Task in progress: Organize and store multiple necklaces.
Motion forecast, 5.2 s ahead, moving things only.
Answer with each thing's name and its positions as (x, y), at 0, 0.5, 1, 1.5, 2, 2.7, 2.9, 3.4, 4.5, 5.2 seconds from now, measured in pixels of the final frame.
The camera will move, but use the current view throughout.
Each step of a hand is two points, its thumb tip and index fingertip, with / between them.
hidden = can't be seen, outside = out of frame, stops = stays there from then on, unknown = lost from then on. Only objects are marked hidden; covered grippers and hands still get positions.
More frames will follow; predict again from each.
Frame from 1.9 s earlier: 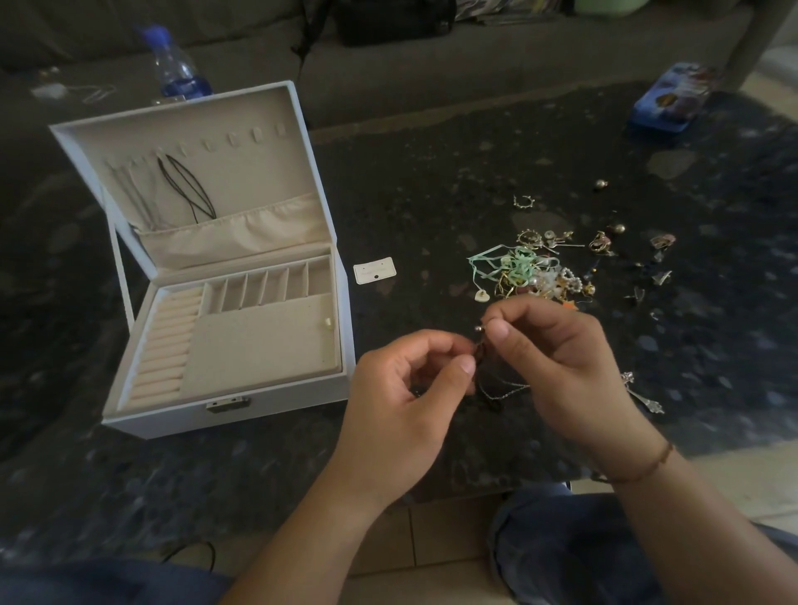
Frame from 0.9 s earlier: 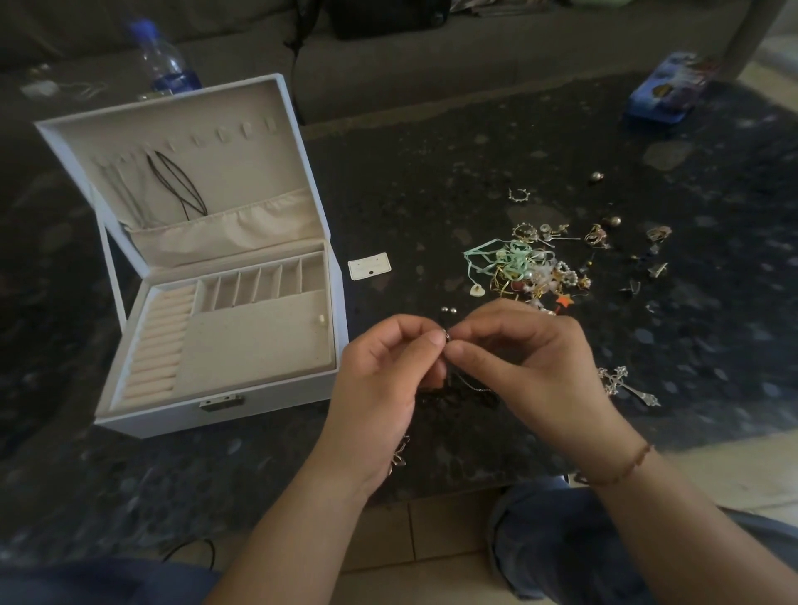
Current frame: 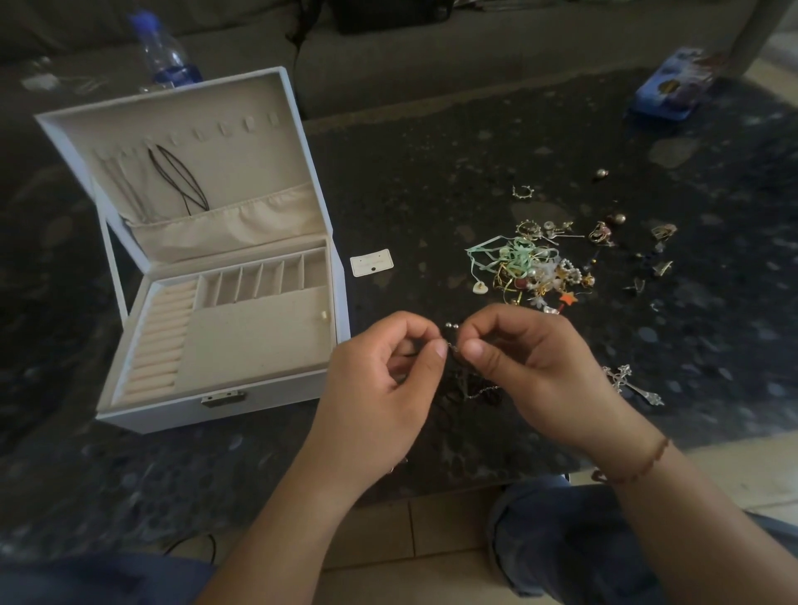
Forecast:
silver chain necklace with cross pendant: (476, 392) (474, 392) (575, 368) (475, 386) (523, 395) (496, 314) (481, 333) (508, 396) (528, 371) (529, 393)
black cord necklace with flower pendant: (451, 347) (450, 347) (451, 345) (455, 342) (455, 360) (459, 370) (473, 383) (440, 380) (430, 389) (433, 396)
left hand: (448, 342)/(454, 346) (464, 347)/(466, 361) (453, 345)/(444, 365) (459, 342)/(448, 353) (468, 360)/(462, 363) (477, 362)/(469, 370) (480, 390)/(471, 393) (446, 352)/(442, 362) (429, 292)/(433, 310) (432, 275)/(429, 282)
right hand: (460, 342)/(457, 350) (467, 333)/(466, 339) (455, 338)/(450, 359) (513, 295)/(507, 388) (515, 306)/(509, 345) (546, 285)/(529, 320) (516, 288)/(501, 318) (548, 340)/(543, 372) (535, 206)/(531, 255) (562, 245)/(570, 271)

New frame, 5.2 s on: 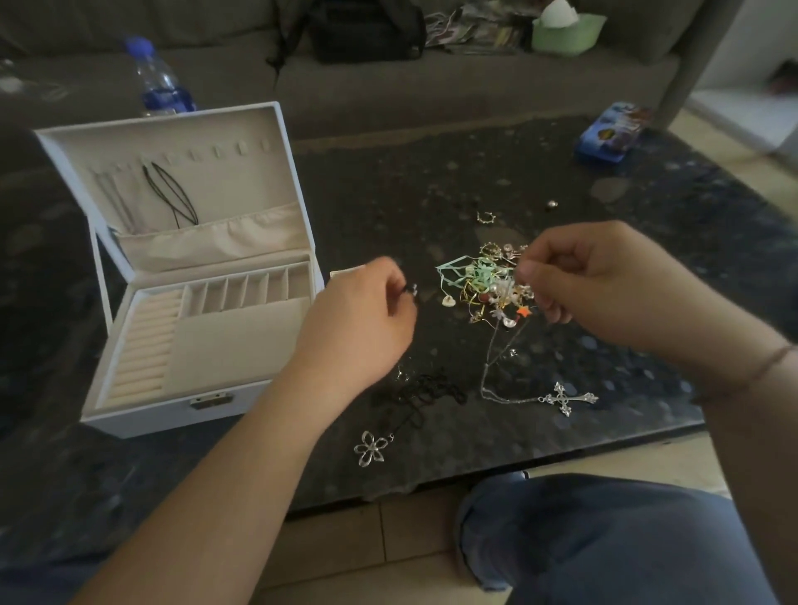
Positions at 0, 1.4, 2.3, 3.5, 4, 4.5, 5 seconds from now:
silver chain necklace with cross pendant: (489, 387) (515, 366) (504, 368) (433, 337) (454, 325) hidden hidden
black cord necklace with flower pendant: (409, 393) (378, 456) (378, 456) (378, 456) (378, 456) hidden hidden
left hand: (408, 289)/(406, 294) (473, 375)/(478, 382) (468, 337)/(473, 344) (417, 297)/(432, 298) (406, 304)/(411, 308) unknown
right hand: (513, 266)/(520, 287) (586, 280)/(577, 294) (546, 398)/(554, 396) (393, 407)/(398, 396) (532, 360)/(489, 374) unknown

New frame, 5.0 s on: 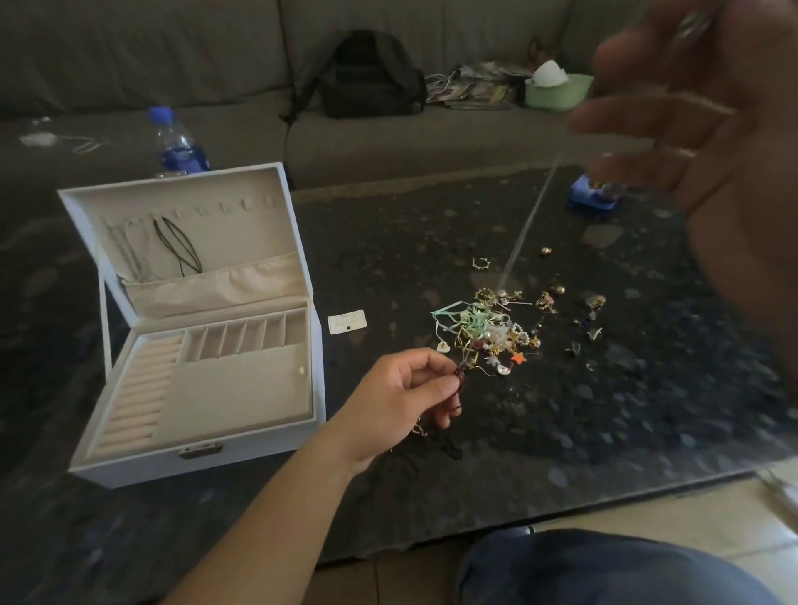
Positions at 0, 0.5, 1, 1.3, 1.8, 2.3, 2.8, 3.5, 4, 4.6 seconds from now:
silver chain necklace with cross pendant: hidden hidden hidden hidden hidden hidden (453, 242) (486, 210) (558, 263) (544, 391)
black cord necklace with flower pendant: hidden hidden hidden hidden hidden hidden (511, 421) (456, 393) (440, 402) (417, 410)

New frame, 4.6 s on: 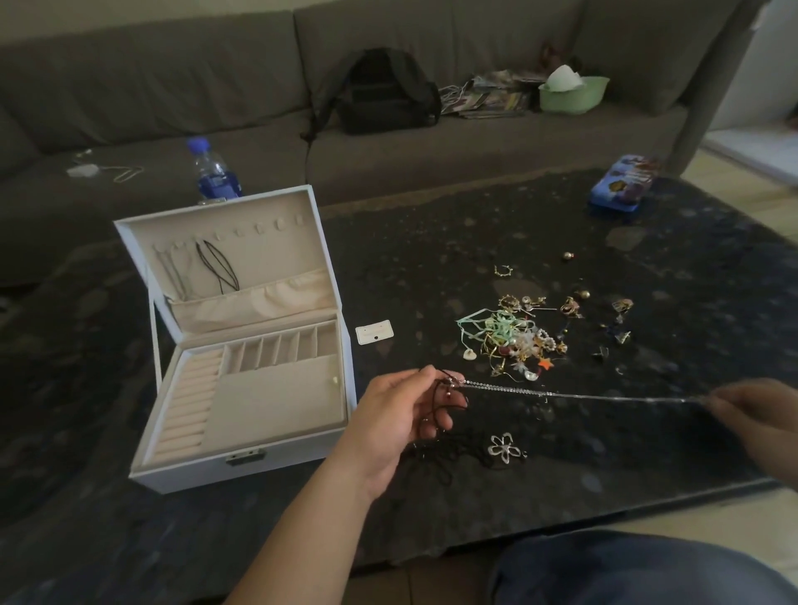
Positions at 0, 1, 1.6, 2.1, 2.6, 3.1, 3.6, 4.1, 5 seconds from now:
silver chain necklace with cross pendant: (574, 397) (678, 413) (665, 420) (666, 419) (557, 430) (535, 437) (545, 448) (562, 442) (564, 440)
black cord necklace with flower pendant: (446, 418) (482, 397) (479, 405) (480, 409) (493, 401) (500, 404) (500, 407) (511, 396) hidden
left hand: (431, 368)/(463, 380) (466, 360)/(500, 371) (465, 367)/(500, 372) (478, 388)/(512, 377) (490, 394)/(497, 380) (493, 402)/(489, 370) (489, 410)/(493, 378) (472, 423)/(488, 403) unknown
right hand: (744, 407)/(742, 403) (498, 380)/(493, 374) (502, 390)/(497, 392) (498, 388)/(493, 384) (505, 400)/(510, 394) (508, 398)/(511, 399) (515, 388)/(515, 383) (584, 364)/(575, 350) unknown

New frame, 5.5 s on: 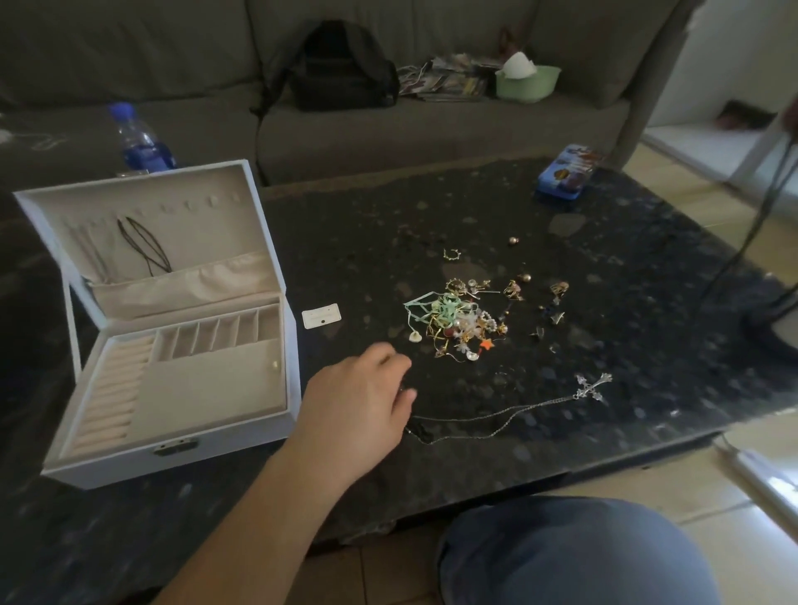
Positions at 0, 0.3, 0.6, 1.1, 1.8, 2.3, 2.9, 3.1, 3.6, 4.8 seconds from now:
black cord necklace with flower pendant: hidden hidden hidden (361, 191) (146, 281) (159, 287) (163, 216) (169, 198) (137, 190) (159, 227)

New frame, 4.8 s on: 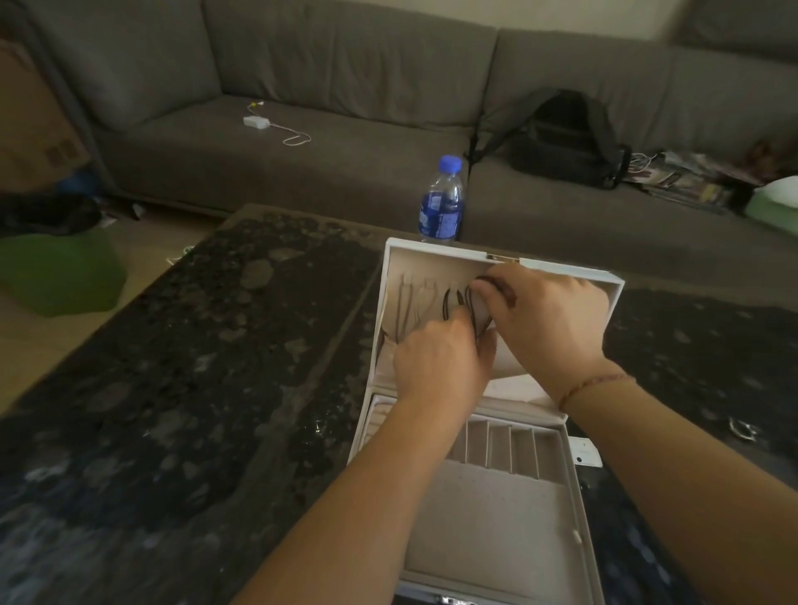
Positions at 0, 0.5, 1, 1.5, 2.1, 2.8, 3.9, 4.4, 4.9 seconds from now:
black cord necklace with flower pendant: (480, 309) (480, 308) (484, 313) (475, 321) (476, 326) (468, 325) stops
left hand: (491, 319)/(466, 327) (478, 328)/(476, 341) (480, 341)/(472, 361) (500, 353)/(472, 372) (471, 351)/(463, 357) (459, 353)/(456, 362) (437, 380)/(449, 381) outside outside
right hand: (481, 278)/(489, 282) (484, 270)/(490, 276) (491, 272)/(497, 272) (492, 287)/(492, 293) (479, 355)/(476, 365) (474, 354)/(479, 381) (603, 446)/(596, 439) outside outside

